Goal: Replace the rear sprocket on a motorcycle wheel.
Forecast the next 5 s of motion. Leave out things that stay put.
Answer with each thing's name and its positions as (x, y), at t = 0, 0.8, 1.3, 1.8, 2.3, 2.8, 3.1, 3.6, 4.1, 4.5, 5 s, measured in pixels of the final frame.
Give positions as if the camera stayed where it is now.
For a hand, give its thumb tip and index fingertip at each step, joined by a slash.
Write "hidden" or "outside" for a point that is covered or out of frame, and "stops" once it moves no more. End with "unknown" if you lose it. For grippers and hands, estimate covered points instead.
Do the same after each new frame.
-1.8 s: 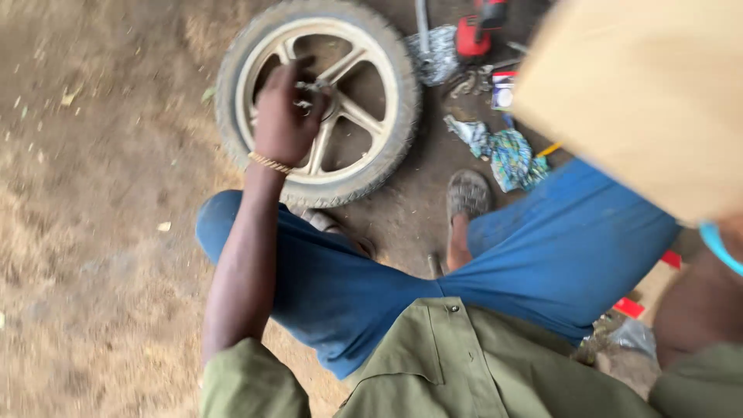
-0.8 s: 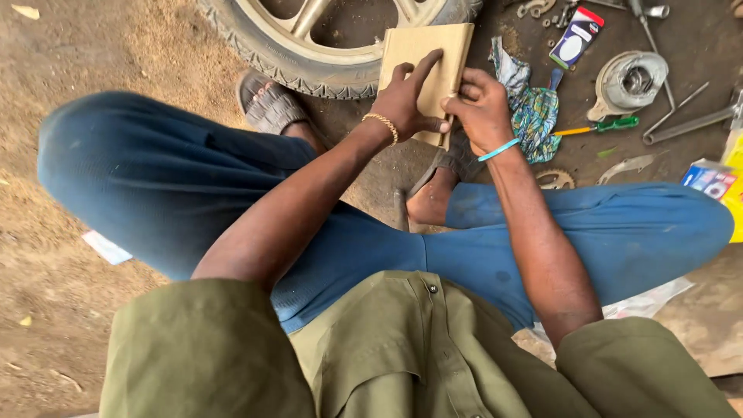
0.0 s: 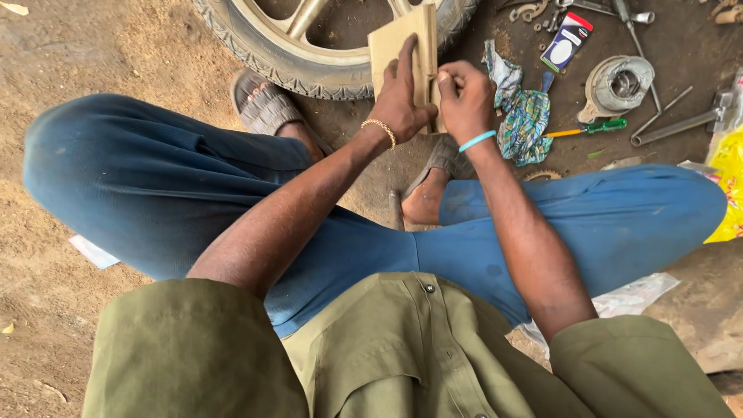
brown cardboard box: (405, 64) (419, 65) (429, 62) (428, 63) (425, 73) (425, 79) (436, 69) (439, 49) (439, 48) (450, 55) (447, 68)
white printed plastic bag: hidden hidden hidden hidden hidden hidden hidden hidden (441, 55) (456, 64) (451, 74)
left hand: (432, 114)/(408, 33) (423, 106)/(412, 29) (424, 110)/(419, 31) (420, 95)/(411, 20) (431, 118)/(419, 36) (429, 121)/(441, 49) (427, 106)/(441, 49) (439, 94)/(446, 44) (437, 68)/(429, 22) (438, 82)/(438, 63) (435, 92)/(433, 72)
right hand: (442, 75)/(440, 73) (437, 82)/(439, 72) (440, 82)/(439, 76) (452, 59)/(451, 57) (427, 74)/(448, 34) (442, 70)/(449, 52) (449, 63)/(450, 42) (457, 56)/(452, 47) (452, 61)/(455, 39) (458, 75)/(466, 53) (457, 74)/(462, 63)

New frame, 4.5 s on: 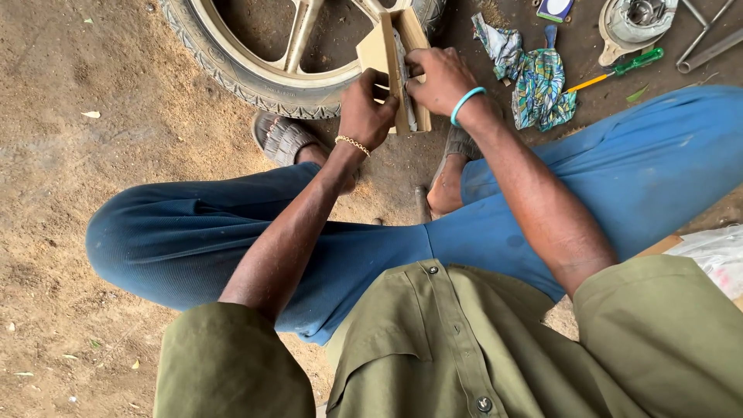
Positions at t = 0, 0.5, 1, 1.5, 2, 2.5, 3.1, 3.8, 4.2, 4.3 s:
brown cardboard box: (395, 70) (388, 94) (377, 90) (377, 89) (346, 104) (354, 92) (415, 55) (338, 74) (345, 82) (377, 86)
white printed plastic bag: (403, 75) (403, 85) (403, 80) (405, 80) (397, 89) (399, 76) (405, 74) (525, 99) (627, 63) (701, 61)
left hand: (392, 96)/(386, 80) (392, 105)/(385, 90) (393, 110)/(390, 93) (389, 112)/(388, 91) (387, 116)/(377, 101) (392, 116)/(384, 96) (399, 108)/(394, 90) (365, 93)/(356, 68) (350, 73)/(340, 57) (354, 79)/(347, 62)
right hand: (409, 84)/(410, 63) (410, 83)/(412, 72) (395, 80)/(402, 73) (408, 78)/(412, 78) (396, 77)/(406, 89) (391, 102)/(403, 86) (410, 98)/(416, 99) (600, 86)/(617, 37) outside outside

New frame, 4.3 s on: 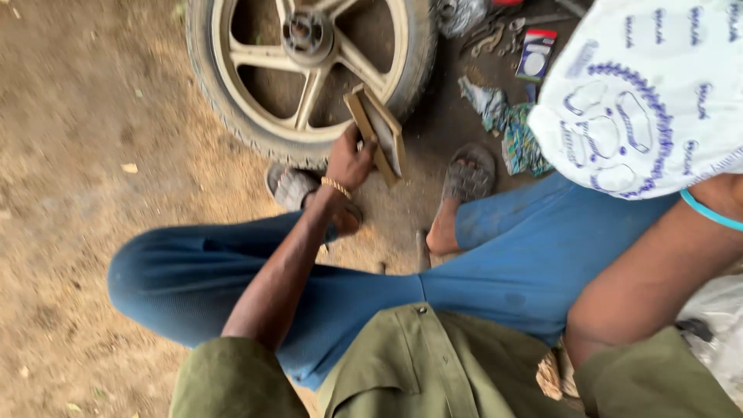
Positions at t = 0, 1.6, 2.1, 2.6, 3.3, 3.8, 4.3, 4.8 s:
white printed plastic bag: (639, 99) hidden (495, 92) (433, 106) (450, 90) (490, 129) (495, 172) (412, 83)

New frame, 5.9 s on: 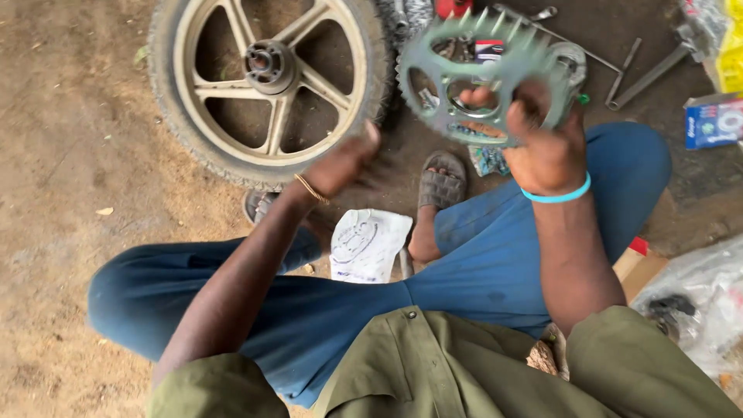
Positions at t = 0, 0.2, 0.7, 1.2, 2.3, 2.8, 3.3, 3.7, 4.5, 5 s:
new greenish metal sprocket: (485, 79) (412, 163) (401, 127) (300, 67) (298, 67) (302, 79) (303, 82) (302, 74) (282, 47) (273, 81)
round metal sprocket carrier hub: (268, 65) (268, 65) (268, 65) (268, 65) (268, 65) (268, 65) (268, 65) (268, 65) (281, 52) (289, 85)
left hand: (372, 146)/(391, 148) (312, 87)/(382, 115) (320, 91)/(342, 115) (214, 70)/(228, 62) (265, 61)/(262, 56) (267, 75)/(270, 81) (268, 77)/(276, 84) (275, 75)/(260, 64) (277, 51)/(278, 48) (281, 93)/(281, 88)
right hand: (529, 101)/(504, 76) (455, 207)/(442, 178) (451, 129)/(434, 102) (368, 21)/(365, 36) (323, 76)/(324, 85) (327, 72)/(330, 90) (327, 75)/(328, 90) (337, 71)/(339, 85) (488, 70)/(491, 64) (498, 85)/(501, 82)

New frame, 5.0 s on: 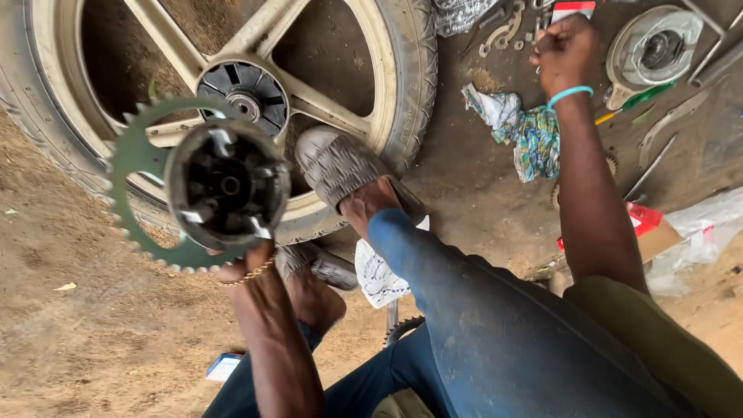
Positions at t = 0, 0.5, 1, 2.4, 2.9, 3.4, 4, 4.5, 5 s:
new greenish metal sprocket: (192, 186) (219, 196) (256, 171) (296, 172) (310, 179) (304, 164) (290, 171) (300, 176) (309, 173)
round metal sprocket carrier hub: (228, 185) (259, 210) (294, 180) (342, 181) (371, 172) (358, 158) (346, 157) (355, 166) (366, 169)
steel bolt: hidden (523, 52) (552, 58) hidden hidden (381, 169) (360, 189) (356, 194) (396, 181)
steel bolt: hidden hidden hidden hidden (419, 161) (441, 126) hidden hidden hidden
left hand: (221, 212)/(212, 190) (247, 207)/(243, 178) (234, 202)/(249, 173) (263, 186)/(281, 162) (261, 198)/(293, 177) (274, 181)/(297, 158) (274, 189)/(292, 153) (275, 185)/(303, 150) (279, 170)/(319, 149)
right hand: (541, 38)/(549, 34) (516, 57)/(533, 34) (566, 46)/(561, 41) (313, 210)/(320, 185) (375, 186)/(368, 181) (429, 143)/(442, 102) (377, 203)/(373, 197) (359, 189)/(374, 178) (366, 175)/(366, 168)

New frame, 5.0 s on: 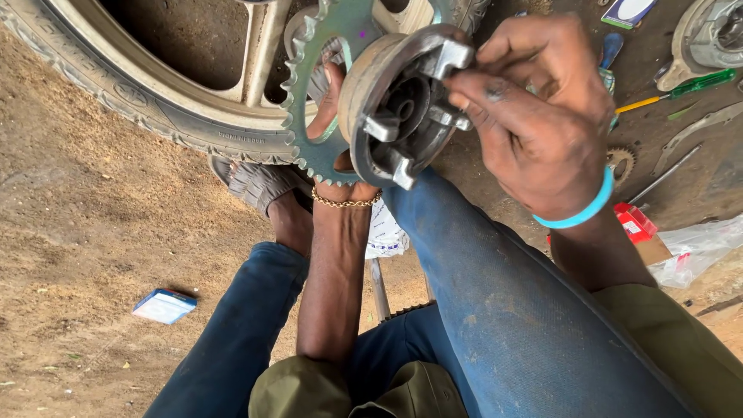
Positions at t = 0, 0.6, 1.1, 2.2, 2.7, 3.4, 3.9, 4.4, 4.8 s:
new greenish metal sprocket: (358, 86) (359, 84) (361, 86) (369, 66) (399, 5) (334, 28) (336, 6) (330, 10) (291, 57)
round metal sprocket carrier hub: (406, 107) (410, 100) (413, 96) (420, 86) (423, 44) (346, 65) (332, 53) (300, 57) (313, 72)
left hand: (326, 70)/(376, 60) (324, 69)/(375, 54) (327, 73)/(365, 62) (317, 84)/(350, 62) (297, 48)/(338, 35) (366, 94)/(332, 46) (364, 67)/(323, 19) (334, 68)/(291, 25) (308, 96)/(309, 58)
right hand: (457, 91)/(461, 82) (448, 81)/(488, 27) (456, 82)/(462, 74) (440, 79)/outside (456, 46)/(451, 39) (388, 67)/outside (379, 64)/outside (363, 71)/outside (279, 179)/(259, 66)

